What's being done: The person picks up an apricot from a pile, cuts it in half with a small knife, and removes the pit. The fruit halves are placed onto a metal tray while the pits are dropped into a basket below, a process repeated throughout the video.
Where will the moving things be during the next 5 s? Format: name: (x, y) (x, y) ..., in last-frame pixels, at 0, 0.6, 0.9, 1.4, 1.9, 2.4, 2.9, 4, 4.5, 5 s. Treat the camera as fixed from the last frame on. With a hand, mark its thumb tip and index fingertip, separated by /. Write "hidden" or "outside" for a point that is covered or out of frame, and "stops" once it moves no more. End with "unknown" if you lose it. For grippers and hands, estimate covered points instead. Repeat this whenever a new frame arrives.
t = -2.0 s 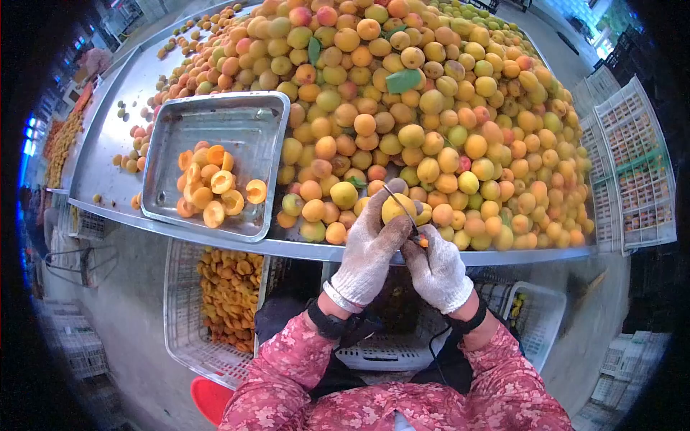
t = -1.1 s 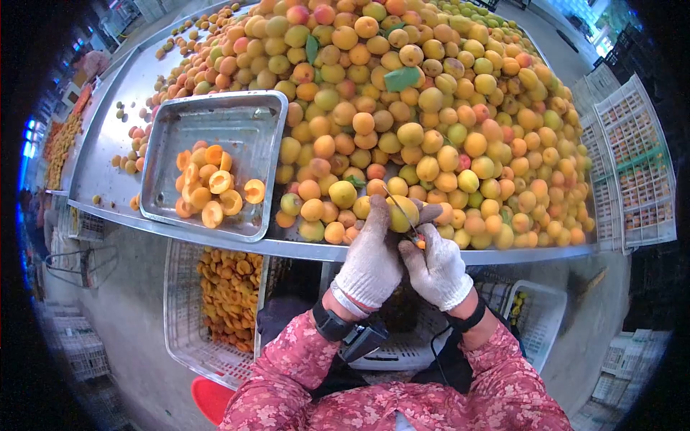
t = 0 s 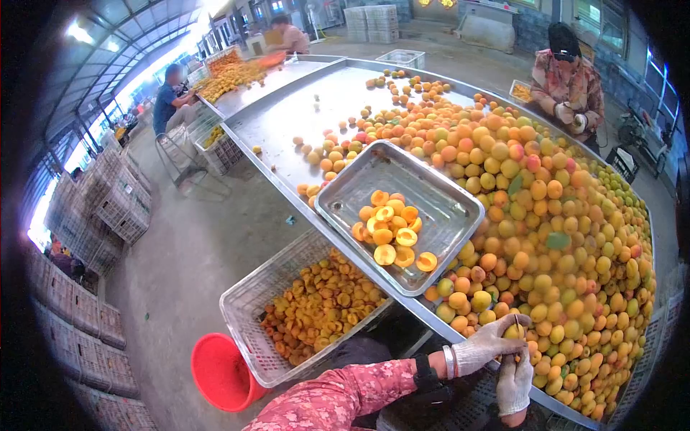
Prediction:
small curved knife with red handle: (519, 347) (508, 355) (513, 356) (514, 354) (544, 355) (542, 355) (545, 360) (583, 370) (583, 362) (588, 360)
yellow-green apricot: (514, 334) (516, 336) (517, 337) (518, 340) (517, 337) (526, 345) (524, 339) (525, 360) stops
left hand: (524, 344)/(528, 327) (521, 330)/(525, 326) (521, 334)/(529, 324) (514, 348)/(531, 331) (515, 329)/(531, 318) (525, 347)/(534, 327) (522, 330)/(525, 323) (533, 366)/(533, 347) (527, 373)/(535, 353) (528, 374)/(535, 356)
right hand: (509, 357)/(509, 349) (497, 357)/(498, 350) (504, 360)/(503, 352) (505, 361)/(500, 353) (527, 352)/(535, 346) (533, 347)/(534, 338) (532, 353)/(537, 347) (582, 355)/(596, 345) (591, 346)/(575, 358) (584, 353)/(570, 367)

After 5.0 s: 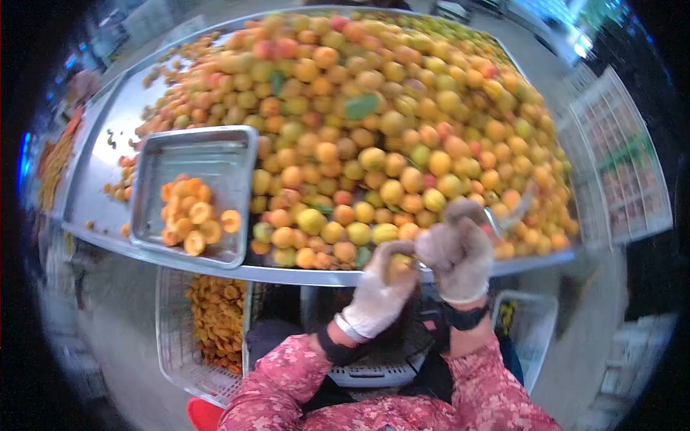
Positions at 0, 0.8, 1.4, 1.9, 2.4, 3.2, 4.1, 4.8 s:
small curved knife with red handle: (487, 224) (454, 239) (464, 246) (414, 306) (419, 310) (537, 246) (524, 245) (473, 241)
yellow-green apricot: (400, 266) (400, 279) (391, 309) (383, 332) (400, 336) hidden hidden hidden
left hand: (417, 273)/(411, 248) (414, 293)/(409, 267) (412, 288)/(407, 273) (368, 313)/(387, 303) (398, 311)/(401, 297) (394, 174)/(378, 158) (452, 207)/(459, 184) (439, 265)/(428, 221)
right hand: (474, 218)/(466, 244) (459, 217)/(451, 240) (463, 225)/(450, 239) (393, 321)/(389, 305) (407, 327)/(407, 311) (551, 237)/(526, 234) (526, 241)/(505, 242) (464, 245)/(452, 239)

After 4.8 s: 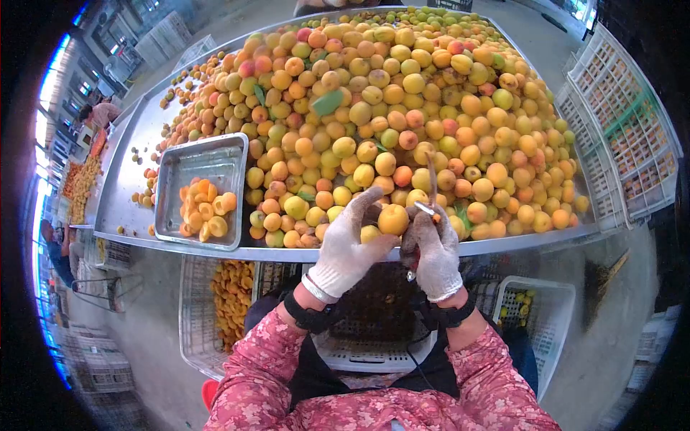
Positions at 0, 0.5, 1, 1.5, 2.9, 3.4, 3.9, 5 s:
small curved knife with red handle: (430, 213) (385, 217) (369, 230) (359, 228) (344, 230) (348, 234) (338, 232) (337, 231)
large orange apricot: (394, 220) (352, 219) (351, 228) (335, 234) (311, 210) (313, 211) (309, 209) (316, 215)
left hand: (393, 237)/(380, 196) (360, 235)/(350, 202) (361, 240)/(350, 211) (341, 243)/(332, 219) (315, 218)/(314, 193) (324, 225)/(310, 191) (290, 204)/(328, 197) (291, 205)/(329, 199)
right hand: (417, 217)/(410, 213) (377, 223)/(370, 218) (360, 240)/(366, 229) (351, 236)/(357, 238) (334, 248)/(343, 242) (334, 249)/(344, 244) (325, 243)/(337, 234) (326, 242)/(336, 229)

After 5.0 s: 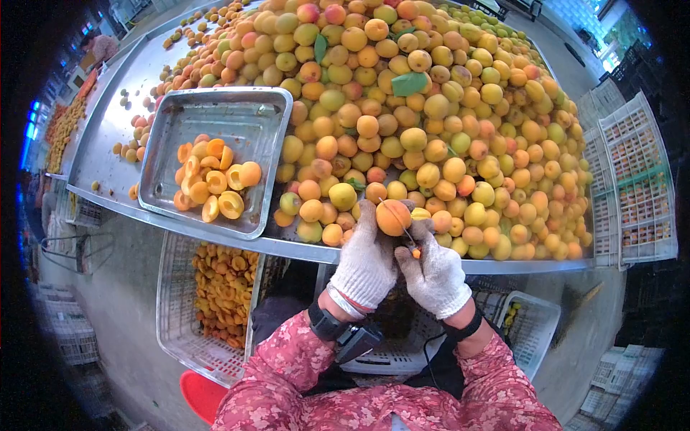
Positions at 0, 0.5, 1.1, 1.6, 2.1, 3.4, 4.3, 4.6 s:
small curved knife with red handle: (412, 240) (411, 240) (406, 242) (403, 248) (404, 256) (469, 235) (488, 232) (533, 230)
large orange apricot: (392, 218) (396, 217) (402, 213) (410, 228) (402, 232) (425, 233) (429, 238) (436, 241)
left hand: (362, 201)/(408, 201) (366, 200)/(413, 200) (395, 204)/(404, 190) (424, 224)/(411, 208) (413, 238)/(415, 208) (422, 231)/(426, 218) (436, 237)/(433, 222) (442, 239)/(437, 228)
right hand: (399, 251)/(409, 236) (402, 253)/(411, 234) (399, 251)/(410, 239) (396, 265)/(393, 251) (394, 272)/(394, 249) (445, 243)/(447, 221) (483, 216)/(469, 215) (538, 209)/(523, 193)

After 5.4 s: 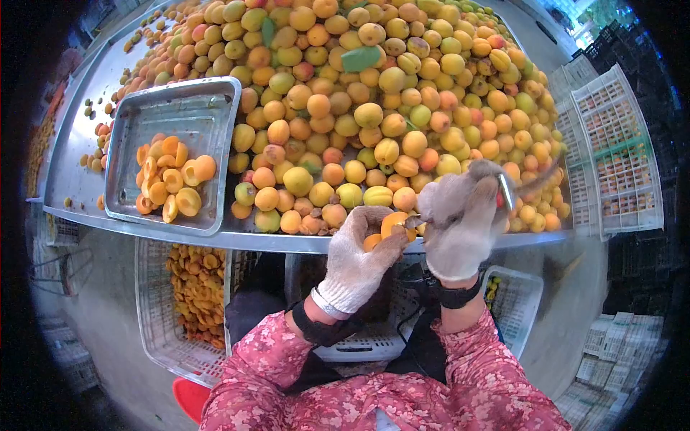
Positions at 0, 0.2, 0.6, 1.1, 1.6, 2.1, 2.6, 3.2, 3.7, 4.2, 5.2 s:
small curved knife with red handle: (494, 198) (489, 190) (474, 186) (466, 190) (459, 203) (427, 218) (422, 244) (509, 228) (510, 223) (496, 219) (436, 217)
large orange apricot: (392, 230) (392, 231) (402, 237) (400, 245) (403, 240) (398, 235) (167, 176) hidden hidden hidden hidden
small orange apricot: (406, 166) (406, 166) (406, 166) (406, 166) (406, 166) (406, 166) (406, 166) (406, 166) (411, 168) (415, 171) (397, 217)
left hand: (403, 227)/(391, 220) (402, 231)/(391, 223) (408, 249)/(403, 221) (410, 256)/(412, 227) (402, 253)/(410, 226) (399, 246)/(402, 220) (194, 188)/(182, 162) (410, 181)/(411, 168) (414, 177)/(402, 161) (423, 185)/(408, 168) (414, 230)/(403, 203)
right hand: (495, 178)/(472, 167) (492, 173)/(466, 166) (482, 165)/(465, 177) (473, 170)/(456, 183) (475, 177)/(453, 182) (399, 243)/(410, 215) (406, 263)/(411, 248) (505, 224)/(489, 231) (499, 228)/(493, 225) (490, 219)/(480, 216) (428, 225)/(418, 216)

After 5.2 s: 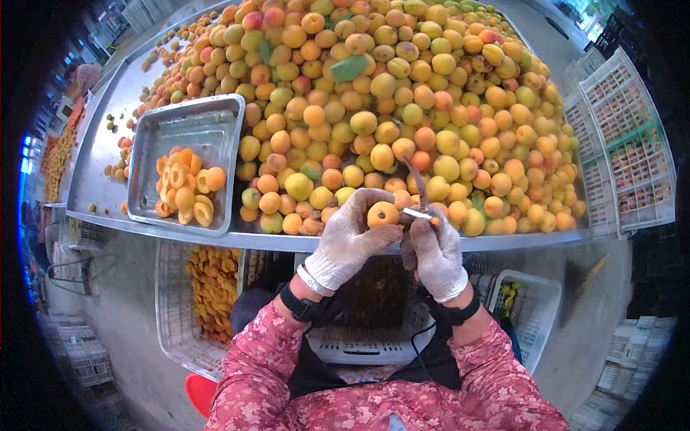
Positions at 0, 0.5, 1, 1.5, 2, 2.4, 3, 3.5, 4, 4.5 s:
small curved knife with red handle: (423, 215) (388, 230) (382, 244) (365, 275) (359, 317) (368, 321) (365, 317) (378, 305) (362, 299) (361, 300)
small orange apricot: (383, 217) (366, 225) (361, 233) (346, 271) (348, 285) (338, 293) (333, 303) (356, 287) (345, 279) (340, 279)
left hand: (397, 228)/(390, 202) (381, 243)/(369, 210) (376, 248)/(366, 221) (362, 277)/(355, 257) (357, 316)/(365, 285) (337, 325)/(360, 299) (326, 338)/(353, 309) (355, 309)/(364, 277) (320, 266)/(355, 252) (333, 284)/(350, 252)
right hand: (413, 223)/(405, 215) (375, 246)/(382, 229) (366, 251)/(373, 235) (355, 284)/(362, 265) (356, 308)/(349, 329) (354, 333)/(362, 324) (351, 328)/(365, 317) (359, 317)/(368, 304) (343, 308)/(358, 295) (340, 309)/(353, 291)

